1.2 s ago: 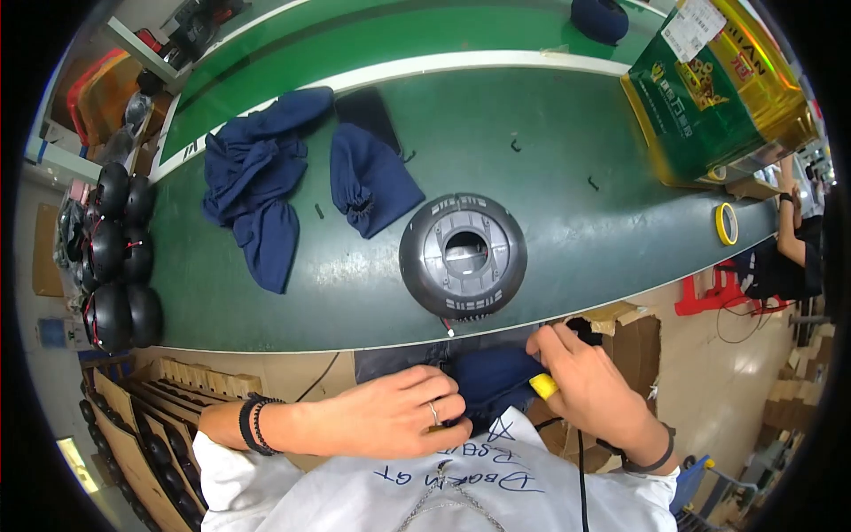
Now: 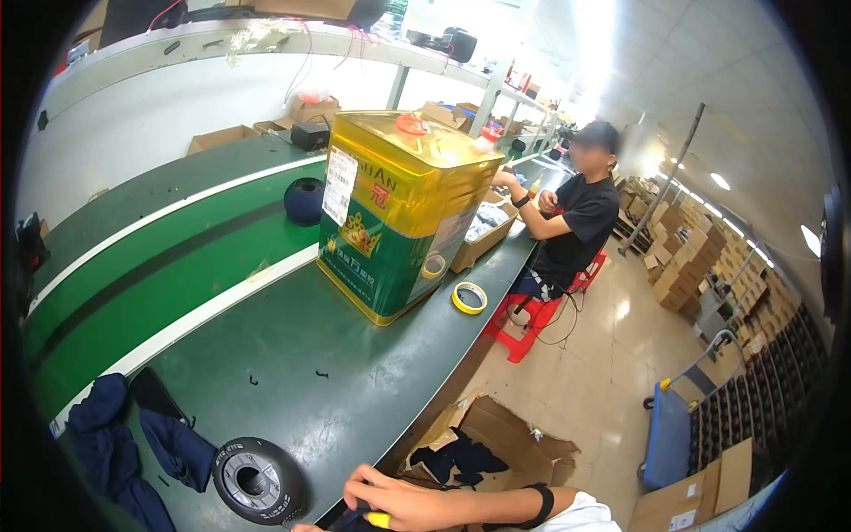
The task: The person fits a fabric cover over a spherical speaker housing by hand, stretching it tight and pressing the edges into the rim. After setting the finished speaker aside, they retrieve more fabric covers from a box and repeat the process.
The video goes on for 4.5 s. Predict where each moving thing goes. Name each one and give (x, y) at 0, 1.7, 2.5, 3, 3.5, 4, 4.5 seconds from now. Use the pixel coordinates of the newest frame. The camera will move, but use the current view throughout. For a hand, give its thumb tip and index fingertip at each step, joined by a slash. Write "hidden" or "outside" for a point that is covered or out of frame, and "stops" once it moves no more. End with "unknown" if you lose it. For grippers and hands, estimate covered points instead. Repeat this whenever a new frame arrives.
black spherical speaker housing: (259, 480) (259, 480) (272, 480) (298, 509) stops
navy fabric cover: (354, 520) hidden outside outside outside outside outside

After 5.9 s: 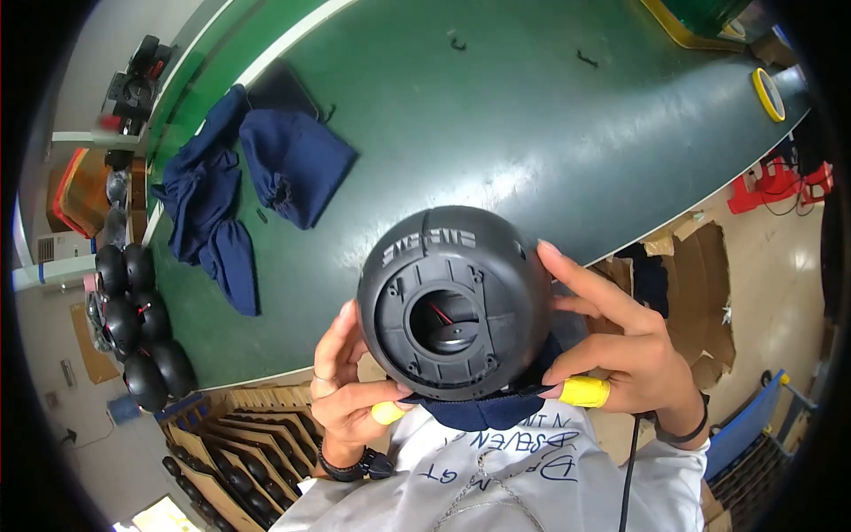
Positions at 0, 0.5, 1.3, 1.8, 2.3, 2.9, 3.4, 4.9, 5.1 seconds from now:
black spherical speaker housing: (455, 302) (466, 294) (467, 266) (468, 252) (475, 249) (487, 255) (483, 259) (492, 293) (502, 291)
navy fabric cover: (484, 407) (476, 401) (486, 389) (491, 366) (493, 361) (498, 367) (492, 366) (493, 296) (502, 292)
left hand: (422, 404)/(409, 388) (404, 386)/(390, 362) (371, 340)/(366, 314) (387, 295)/(372, 282) (411, 340)/(381, 255) (421, 328)/(385, 279) (418, 303)/(382, 267) (425, 226)/(419, 205) (426, 211)/(415, 193)
right hand: (548, 395)/(553, 374) (552, 372)/(567, 343) (586, 352)/(583, 320) (569, 323)/(593, 298) (566, 311)/(588, 285) (553, 339)/(587, 289) (554, 335)/(591, 292) (560, 207)/(571, 193) (566, 196)/(577, 186)

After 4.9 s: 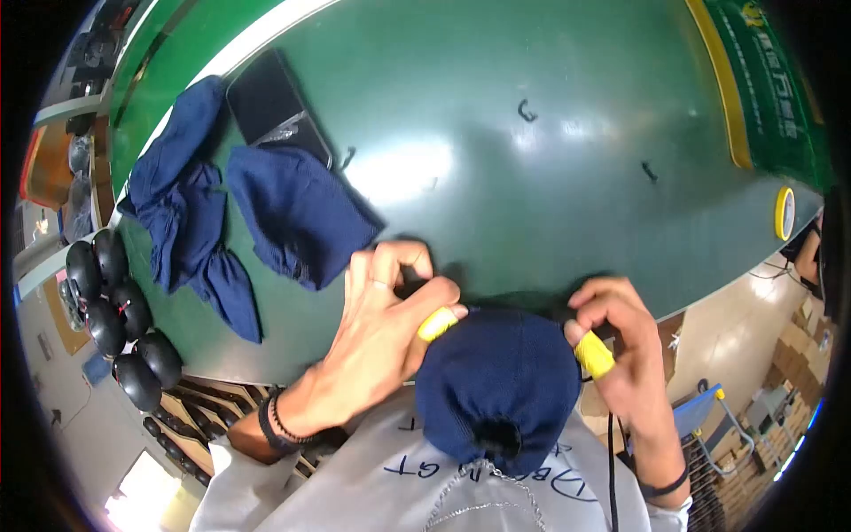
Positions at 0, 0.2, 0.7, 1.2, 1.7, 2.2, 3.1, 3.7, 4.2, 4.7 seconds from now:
black spherical speaker housing: (499, 383) (507, 384) (532, 422) (532, 422) (536, 406) (530, 359) (526, 374) (528, 410) (524, 412) (527, 426)
navy fabric cover: (499, 383) (507, 384) (532, 422) (532, 422) (537, 392) (528, 340) (524, 353) (534, 372) (528, 366) (535, 385)
left hand: (449, 316)/(447, 301) (456, 316)/(450, 302) (406, 469)/(413, 327) (430, 512)/(423, 353) (462, 481)/(493, 322) (441, 406)/(507, 281) (461, 447)/(511, 314) (460, 431)/(506, 320) (479, 466)/(487, 348) (492, 412)/(508, 323)
right hand: (571, 333)/(585, 327) (580, 331)/(593, 329) (644, 423)/(635, 338) (612, 478)/(641, 319) (594, 469)/(599, 319) (620, 421)/(544, 271) (603, 464)/(543, 300) (610, 454)/(561, 309) (554, 482)/(578, 346) (605, 467)/(592, 317)

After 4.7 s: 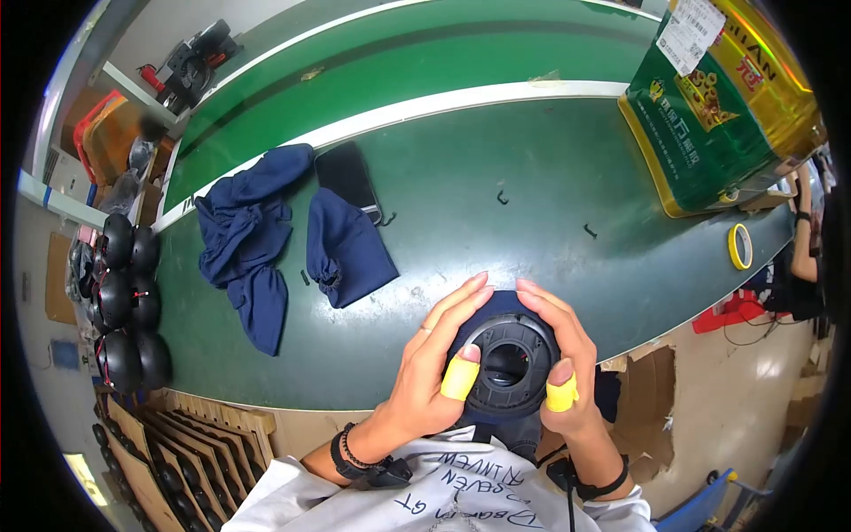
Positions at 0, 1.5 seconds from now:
black spherical speaker housing: (504, 356) (497, 298)
navy fabric cover: (504, 313) (497, 294)
left hand: (477, 346)/(486, 291) (482, 292)/(470, 220)
right hand: (573, 367)/(541, 287) (518, 319)/(549, 256)

